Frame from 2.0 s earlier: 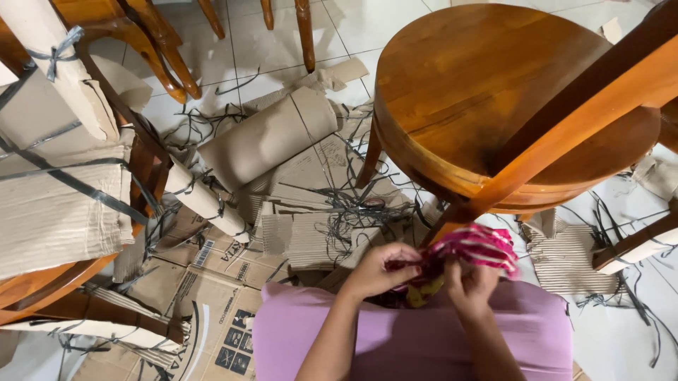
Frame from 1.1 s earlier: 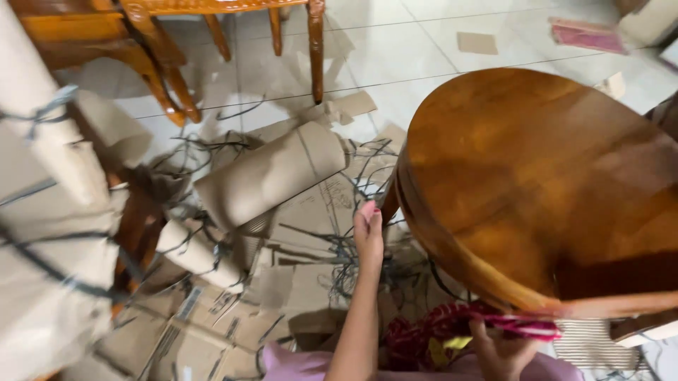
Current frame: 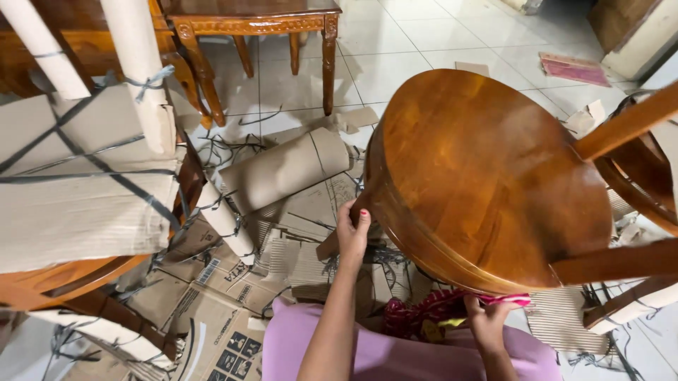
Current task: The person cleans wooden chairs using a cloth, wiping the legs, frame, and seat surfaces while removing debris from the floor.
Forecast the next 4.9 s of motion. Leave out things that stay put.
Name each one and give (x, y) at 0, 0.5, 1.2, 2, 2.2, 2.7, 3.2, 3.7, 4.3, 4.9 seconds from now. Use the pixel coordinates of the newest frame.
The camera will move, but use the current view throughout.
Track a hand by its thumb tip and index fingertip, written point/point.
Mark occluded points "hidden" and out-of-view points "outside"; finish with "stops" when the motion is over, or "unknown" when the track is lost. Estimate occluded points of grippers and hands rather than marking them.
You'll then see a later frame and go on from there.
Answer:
round-seat wooden chair: (493, 190) (435, 177) (432, 156) (447, 168) stops
pink patterned cloth: (443, 310) (433, 297) (441, 270) (455, 290) (449, 282) (384, 242) (395, 262) (379, 245) stops
left hand: (364, 210)/(357, 199) (321, 224)/(320, 219) (347, 218)/(340, 218) (349, 237)/(344, 229) (348, 243)/(345, 230) (353, 240)/(345, 227) (344, 239)/(345, 228) (345, 238)/(347, 229) (331, 236)/(347, 225) (327, 234)/(346, 221)
right hand: (470, 292)/(475, 278) (438, 273)/(445, 255) (458, 235)/(471, 201) (445, 301)/(437, 286) (437, 287)/(433, 278) (357, 248)/(372, 235) (382, 265)/(396, 252) (359, 243)/(370, 236) (357, 254)/(373, 243) (362, 253)/(377, 244)

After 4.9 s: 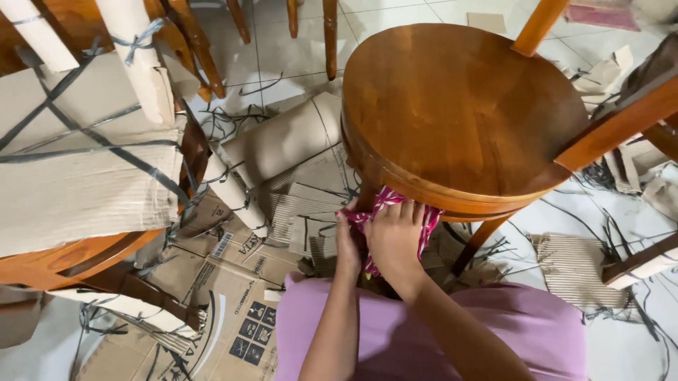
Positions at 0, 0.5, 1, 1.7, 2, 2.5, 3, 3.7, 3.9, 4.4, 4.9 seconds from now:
pink patterned cloth: (392, 215) (446, 245) (410, 232) (480, 247) (482, 250) (477, 246) (478, 244) (447, 245) (475, 252) (432, 258) (365, 217)
left hand: (335, 206)/(355, 192) (340, 216)/(353, 200) (346, 224)/(354, 208) (359, 238)/(370, 230) (368, 237)/(379, 229) (369, 238)/(382, 234) (371, 238)/(384, 235) (365, 238)/(377, 234) (369, 238)/(374, 231) (395, 265)/(396, 264) (354, 219)/(351, 206)
right hand: (373, 223)/(389, 214) (463, 239)/(485, 228) (408, 238)/(418, 222) (509, 238)/(512, 233) (507, 232)/(504, 234) (505, 229)/(504, 232) (513, 224)/(509, 231) (453, 228)/(460, 225) (524, 240)/(525, 231) (439, 257)/(442, 256) (366, 222)/(359, 215)

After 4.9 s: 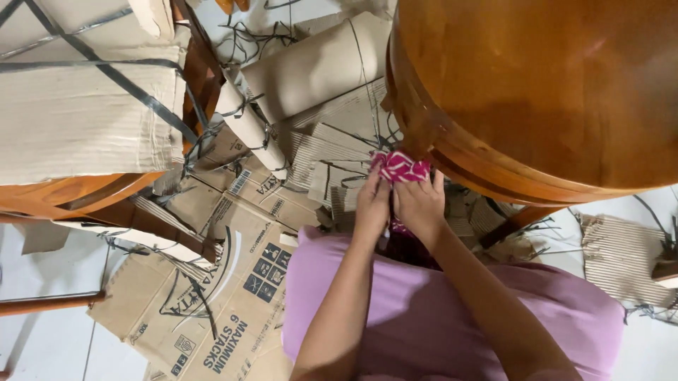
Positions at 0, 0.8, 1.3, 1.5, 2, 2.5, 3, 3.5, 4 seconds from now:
pink patterned cloth: (400, 175) (394, 203) (397, 219) (404, 205) (411, 218) (431, 234) (429, 232) (466, 239) (527, 250)
left hand: (388, 178)/(387, 161) (329, 186)/(322, 169) (364, 187)/(361, 173) (373, 189)/(371, 176) (378, 202)/(373, 189) (427, 267)/(423, 225) (446, 259)/(451, 227) (456, 266)/(449, 239) (529, 262)/(529, 239)
right hand: (400, 181)/(393, 172) (385, 201)/(385, 200) (404, 215)/(397, 200) (426, 190)/(424, 161) (383, 226)/(390, 207) (453, 233)/(449, 225) (439, 268)/(470, 222) (494, 243)/(497, 229) (535, 266)/(564, 251)

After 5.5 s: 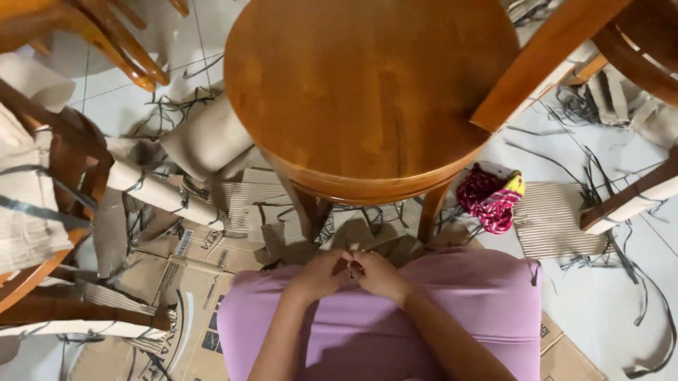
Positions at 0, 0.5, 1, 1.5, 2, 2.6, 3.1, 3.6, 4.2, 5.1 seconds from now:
round-seat wooden chair: (371, 90) (371, 90) (371, 90) (371, 90) (371, 90) (335, 136) (346, 127) (346, 130) (348, 129) (295, 142)
small corrugated cardboard piece: hidden hidden hidden hidden hidden (336, 241) (336, 241) (341, 226) (328, 232) (312, 233)
left hand: (355, 273)/(355, 259) (317, 275)/(315, 265) (297, 260)/(294, 258) (266, 242)/(259, 240) (264, 239)/(254, 228) (308, 208)/(300, 191) (312, 200)/(305, 181) (314, 202)/(305, 183) (310, 209)/(293, 192) (317, 232)/(313, 239)
right hand: (353, 269)/(350, 266) (337, 268)/(330, 257) (324, 245)/(331, 236) (290, 233)/(303, 221) (303, 231)/(313, 221) (351, 239)/(343, 218) (349, 233)/(358, 227) (394, 201)/(396, 195) (370, 220)/(374, 210) (345, 225)/(349, 218)

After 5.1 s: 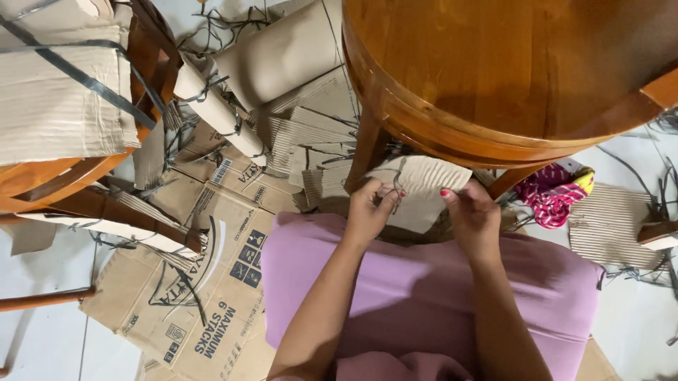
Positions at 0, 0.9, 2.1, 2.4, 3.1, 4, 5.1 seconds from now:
small corrugated cardboard piece: (422, 190) (392, 193) (408, 204) (419, 203) (409, 203) (436, 212) (440, 220)
left hand: (397, 192)/(391, 197) (373, 183)/(348, 162) (401, 194)/(406, 182) (381, 189)/(398, 186) (407, 198)/(400, 181) (417, 215)/(415, 184) (430, 211)/(433, 206)
right hand: (439, 190)/(444, 183) (424, 217)/(428, 201) (426, 183)/(416, 179) (416, 192)/(420, 184) (412, 199)/(414, 185) (403, 233)/(408, 220) (438, 211)/(439, 198)

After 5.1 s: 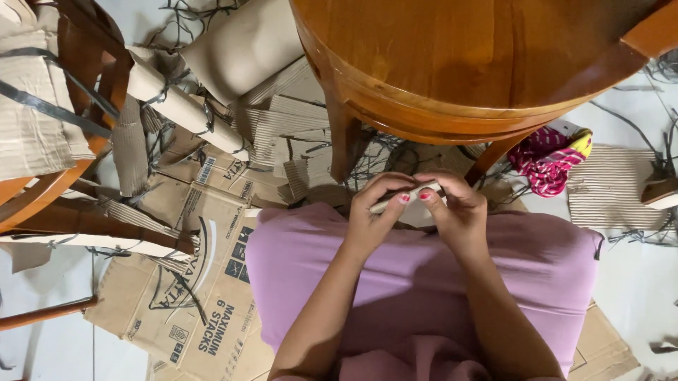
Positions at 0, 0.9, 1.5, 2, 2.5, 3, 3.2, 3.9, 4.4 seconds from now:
small corrugated cardboard piece: (411, 203) (425, 206) (467, 207) (470, 206) (488, 203) (503, 187) (512, 185) (519, 177) (515, 156)
left hand: (408, 192)/(412, 187) (422, 188)/(421, 173) (471, 189)/(472, 177) (464, 183)/(470, 175) (478, 186)/(495, 185) (487, 180)/(481, 166) (487, 177)/(484, 165) (489, 170)/(490, 159) (488, 145)/(481, 131)
right hand: (418, 192)/(420, 177) (438, 190)/(447, 181) (469, 189)/(471, 172) (472, 190)/(474, 173) (499, 206)/(496, 186) (528, 178)/(522, 165) (541, 176)/(539, 164) (523, 176)/(531, 161) (532, 133)/(548, 128)

